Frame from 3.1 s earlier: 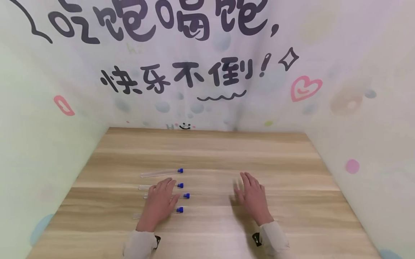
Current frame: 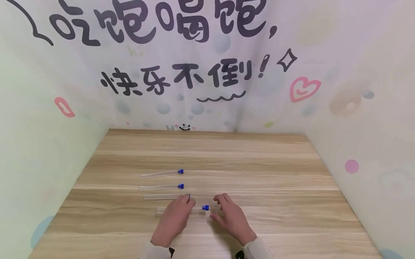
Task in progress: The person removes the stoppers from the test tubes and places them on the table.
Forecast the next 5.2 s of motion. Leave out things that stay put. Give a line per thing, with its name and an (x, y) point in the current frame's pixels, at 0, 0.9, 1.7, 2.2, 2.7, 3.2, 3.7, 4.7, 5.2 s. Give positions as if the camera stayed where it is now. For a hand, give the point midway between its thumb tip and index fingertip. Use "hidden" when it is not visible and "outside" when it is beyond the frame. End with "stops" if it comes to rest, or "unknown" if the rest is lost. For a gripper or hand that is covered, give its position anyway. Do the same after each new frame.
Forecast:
clear test tube: (181, 209) (187, 211) (190, 211) (191, 213) (192, 213) (193, 212) (193, 212) (193, 213) (188, 213)
blue stopper: (206, 208) (212, 210) (216, 212) (217, 214) (218, 214) (220, 210) (220, 211) (219, 213) (227, 210)
left hand: (188, 208) (194, 211) (198, 212) (197, 214) (198, 213) (200, 212) (200, 212) (199, 212) (196, 214)
right hand: (211, 208) (212, 211) (214, 213) (215, 215) (215, 217) (217, 212) (217, 213) (216, 214) (224, 212)

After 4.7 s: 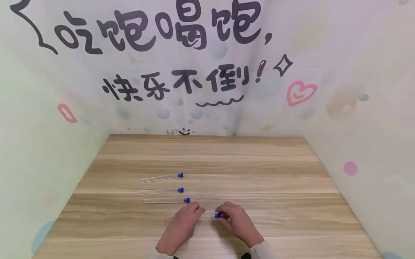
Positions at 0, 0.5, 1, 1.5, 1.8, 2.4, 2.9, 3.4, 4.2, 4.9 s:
clear test tube: (192, 215) (188, 215) (179, 218) (174, 225) (174, 227) (174, 228) (175, 231) stops
blue stopper: (219, 215) (226, 212) (239, 214) (241, 220) (241, 221) (241, 222) (241, 222) (241, 223) (241, 223) hidden
left hand: (199, 215) (195, 216) (187, 217) (185, 221) (184, 223) (183, 225) (183, 225) (185, 227) (189, 222) (179, 206)
right hand: (215, 217) (223, 214) (235, 215) (237, 222) (237, 224) (238, 225) (236, 225) (236, 225) (234, 222) (230, 209)

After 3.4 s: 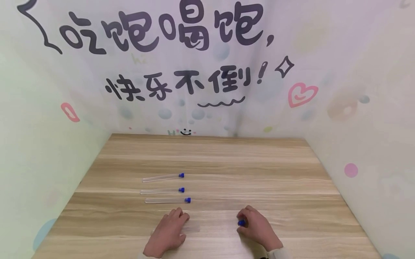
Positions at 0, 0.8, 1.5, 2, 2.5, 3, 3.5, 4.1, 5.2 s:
clear test tube: (165, 201) (165, 201) (165, 201) (165, 201) (165, 201) (165, 201) (167, 201) (178, 201) (193, 204)
blue stopper: (188, 200) (188, 200) (188, 200) (188, 200) (188, 200) (188, 200) (189, 201) (201, 200) (216, 203)
left hand: (186, 227) (190, 221) (180, 206) (177, 204) (173, 200) (168, 198) (170, 200) (179, 199) (193, 204)
right hand: (236, 225) (234, 222) (231, 209) (225, 205) (217, 203) (212, 202) (210, 202) (212, 198) (213, 203)

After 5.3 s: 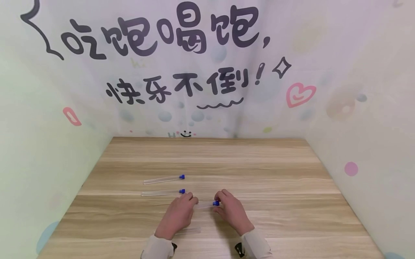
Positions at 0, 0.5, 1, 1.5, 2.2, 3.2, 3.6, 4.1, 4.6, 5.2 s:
clear test tube: (193, 205) (194, 206) (194, 208) (194, 209) (196, 208) (193, 208) (189, 207) (181, 205) (175, 208) (172, 209)
blue stopper: (216, 204) (217, 206) (217, 210) (218, 209) (219, 207) (220, 207) (226, 205) (235, 201) (237, 204) (239, 206)
left hand: (193, 205) (192, 207) (191, 210) (192, 210) (193, 210) (192, 207) (188, 205) (181, 203) (176, 208) (174, 209)
right hand: (213, 205) (215, 209) (215, 212) (216, 211) (216, 210) (217, 209) (224, 206) (233, 203) (235, 207) (236, 207)

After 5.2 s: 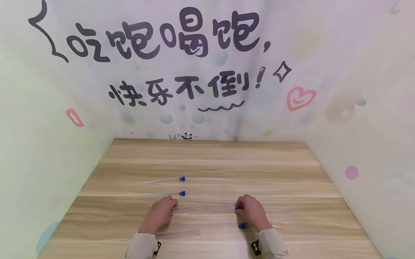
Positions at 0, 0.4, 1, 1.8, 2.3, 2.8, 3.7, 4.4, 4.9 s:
clear test tube: (161, 195) (161, 195) (161, 195) (161, 195) (161, 194) (161, 196) (166, 192) (183, 195) (193, 199)
blue stopper: (182, 194) (182, 194) (182, 194) (182, 194) (183, 193) (182, 197) (188, 191) (206, 195) (216, 199)
left hand: (174, 210) (173, 211) (173, 212) (166, 194) (167, 195) (166, 197) (171, 193) (188, 195) (198, 197)
right hand: (236, 209) (235, 210) (235, 210) (236, 199) (233, 195) (226, 196) (220, 195) (218, 192) (215, 196)

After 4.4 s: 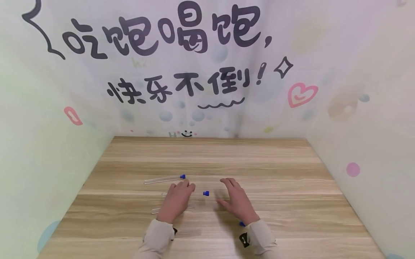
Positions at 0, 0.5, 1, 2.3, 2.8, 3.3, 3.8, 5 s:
clear test tube: (184, 194) (193, 198) (197, 197) (198, 198) (199, 200) (199, 201) (198, 201) (195, 201)
blue stopper: (206, 194) (216, 197) (220, 196) (222, 200) stops
left hand: (189, 194) (198, 196) (201, 196) (204, 198) (205, 200) (204, 201) (203, 200) (201, 200)
right hand: (218, 190) (216, 195) (218, 198) (219, 202) (220, 201) (220, 205) (220, 205) (220, 201)

